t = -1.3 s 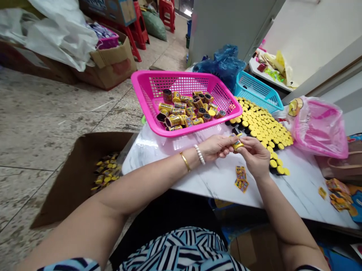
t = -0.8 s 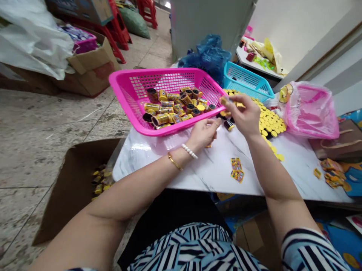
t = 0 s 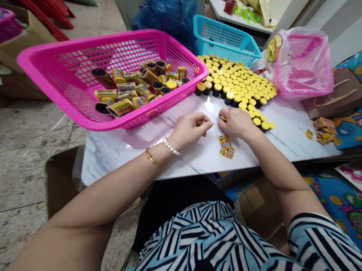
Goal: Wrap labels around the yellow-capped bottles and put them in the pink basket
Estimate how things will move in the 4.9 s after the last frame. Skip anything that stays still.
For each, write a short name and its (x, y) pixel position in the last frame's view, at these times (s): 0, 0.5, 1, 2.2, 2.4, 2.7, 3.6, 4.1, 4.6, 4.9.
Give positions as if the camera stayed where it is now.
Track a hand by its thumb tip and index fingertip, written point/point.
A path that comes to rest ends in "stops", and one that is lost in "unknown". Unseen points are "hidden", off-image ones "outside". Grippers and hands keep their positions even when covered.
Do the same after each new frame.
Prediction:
yellow-capped black bottle: (223, 119) (229, 119) (229, 119) (229, 119) (229, 119) (235, 110) (223, 115) (223, 117) (214, 124) (211, 125)
yellow printed label sleeve: (225, 141) (226, 142) (223, 127) (220, 121) (217, 123) (213, 116) (209, 115) (219, 116) (211, 123) (210, 124)
left hand: (214, 123)/(211, 127) (218, 130)/(215, 133) (221, 128)/(214, 128) (221, 127)/(217, 128) (219, 125)/(213, 130) (210, 115)/(209, 117) (209, 112)/(207, 115) (212, 113)/(209, 109) (216, 121)/(213, 119) (219, 126)/(215, 122)
right hand: (222, 120)/(223, 114) (231, 140)/(228, 140) (222, 127)/(222, 130) (220, 128)/(220, 132) (224, 122)/(224, 115) (235, 112)/(235, 103) (225, 121)/(231, 110) (223, 128)/(233, 115) (219, 131)/(220, 119) (220, 131)/(218, 123)

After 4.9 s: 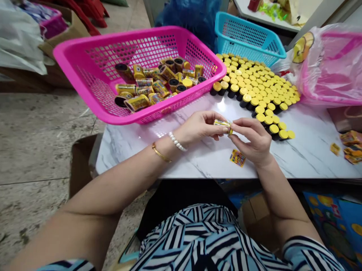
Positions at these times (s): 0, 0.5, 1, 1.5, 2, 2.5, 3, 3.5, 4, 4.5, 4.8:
yellow-capped black bottle: (224, 127) (227, 131) (229, 132) (227, 135) (226, 129) (229, 129) (227, 131) (214, 98) (186, 52) stops
yellow printed label sleeve: (222, 126) (228, 130) (231, 131) (229, 134) (227, 128) (229, 128) (226, 130) (213, 98) (185, 52) stops
yellow-capped black bottle: hidden hidden hidden hidden hidden hidden hidden hidden hidden (266, 133) (257, 132)
left hand: (233, 130)/(228, 124) (234, 122)/(226, 128) (233, 117)/(227, 134) (232, 118)/(226, 137) (231, 115)/(224, 129) (230, 114)/(229, 131) (230, 113)/(223, 131) (198, 66)/(206, 102) (232, 115)/(225, 123) (233, 139)/(229, 137) (235, 143)/(230, 141)
right hand: (233, 135)/(232, 127) (231, 136)/(232, 123) (229, 139)/(233, 134) (228, 140)/(228, 133) (227, 137)/(232, 122) (231, 136)/(231, 126) (228, 136)/(229, 125) (206, 100)/(210, 91) (259, 113)/(260, 111) (266, 133)/(268, 132) (260, 137)/(262, 133)

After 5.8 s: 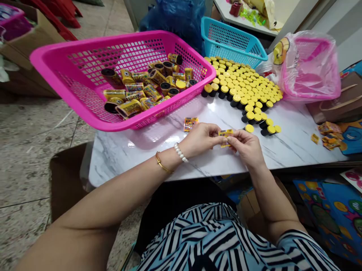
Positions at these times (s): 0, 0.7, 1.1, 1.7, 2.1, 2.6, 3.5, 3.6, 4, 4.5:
yellow-capped black bottle: (248, 130) (248, 130) (248, 130) (246, 133) (240, 132) (234, 134) stops
yellow printed label sleeve: (226, 137) (228, 131) (226, 133) (221, 131) (221, 131) (220, 130) (221, 130) (222, 130) (220, 131) (220, 128)
left hand: (229, 139)/(221, 140) (229, 129)/(225, 131) (228, 132)/(222, 133) (222, 127)/(219, 134) (220, 125)/(219, 129) (220, 121)/(218, 127) (220, 122)/(219, 128) (221, 123)/(218, 128) (221, 122)/(218, 129) (218, 121)/(218, 126)
right hand: (227, 137)/(230, 135) (228, 134)/(229, 136) (222, 136)/(225, 141) (246, 135)/(250, 128) (245, 134)/(244, 122) (232, 141)/(238, 129) (236, 138)/(241, 127) (236, 139)/(241, 128) (234, 138)/(240, 128) (232, 139)/(239, 128)

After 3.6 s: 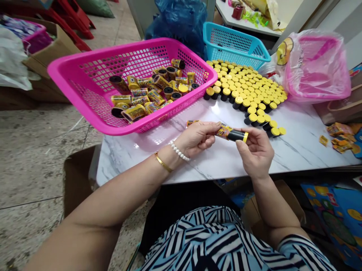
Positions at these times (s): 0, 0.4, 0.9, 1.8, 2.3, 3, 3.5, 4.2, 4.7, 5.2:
yellow-capped black bottle: (238, 135) (236, 135) (235, 135) (223, 138) (227, 136) (224, 129) (218, 125) (206, 104) hidden hidden
yellow printed label sleeve: (224, 132) (222, 133) (222, 130) (220, 138) (226, 135) (224, 128) (218, 124) (208, 104) hidden hidden
left hand: (222, 125)/(220, 130) (223, 124)/(220, 131) (220, 123)/(220, 128) (234, 143)/(228, 141) (231, 139)/(228, 134) (230, 129)/(226, 135) (228, 123)/(221, 132) (205, 93)/(200, 104) (204, 97)/(200, 107) (213, 127)/(209, 120)
right hand: (238, 141)/(244, 130) (236, 141)/(243, 130) (234, 142)/(241, 130) (230, 145)/(230, 134) (229, 143)/(232, 133) (228, 137)/(230, 128) (219, 134)/(220, 116) (210, 111)/(205, 98) (279, 113)/(284, 101) (263, 129)/(274, 115)

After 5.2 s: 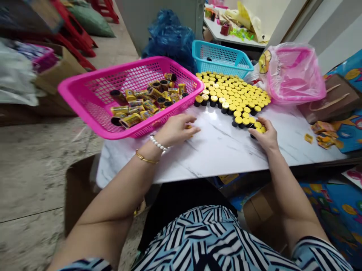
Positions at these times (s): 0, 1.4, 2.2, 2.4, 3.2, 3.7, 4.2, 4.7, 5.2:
bunch of yellow-capped black bottles: (249, 123) (248, 123) (218, 134) (214, 132) stops
yellow-capped black bottle: hidden (252, 134) (225, 143) stops
yellow printed label sleeve: hidden hidden hidden hidden (192, 152) (190, 170) (196, 171) (193, 170) (192, 167)
left hand: (199, 131)/(197, 126) (257, 141)/(238, 112) (227, 149)/(214, 119) (209, 138)/(201, 122) (186, 156)/(187, 155) (186, 173)/(186, 175) (183, 174)/(187, 173) (188, 178)/(185, 174) (172, 173)/(166, 165)
right hand: (249, 131)/(258, 118) (250, 108)/(246, 108) (215, 117)/(213, 114) (236, 115)/(232, 116) (212, 169)/(208, 163) (191, 174)/(192, 172) (199, 165)/(199, 172) (196, 169)/(200, 168) (194, 169)/(194, 171)

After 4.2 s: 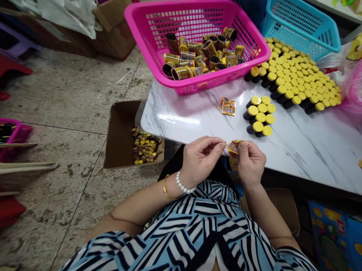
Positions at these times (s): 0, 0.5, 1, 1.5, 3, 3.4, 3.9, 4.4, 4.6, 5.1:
yellow-capped black bottle: (265, 131) (265, 131) (265, 131) (265, 131) (255, 142) (252, 142) (250, 142) (238, 146) (237, 143) (235, 143)
yellow printed label sleeve: (234, 147) (229, 145) (231, 141) (235, 145) (242, 136) (240, 136) (243, 138) (234, 144) (235, 141) (234, 142)
left hand: (224, 145)/(225, 145) (229, 151)/(222, 146) (213, 140)/(207, 129) (227, 149)/(227, 145) (245, 133)/(237, 137) (242, 131)/(236, 136) (239, 132)/(233, 133) (244, 152)/(241, 141) (246, 148)/(243, 137) (244, 145)/(240, 142)
right hand: (238, 143)/(234, 149) (232, 145)/(233, 146) (233, 144)/(231, 146) (234, 148)/(234, 150) (260, 146)/(266, 137) (256, 146)/(263, 138) (255, 149)/(264, 140) (246, 154)/(250, 143) (245, 153)/(250, 144) (247, 157)/(252, 137)

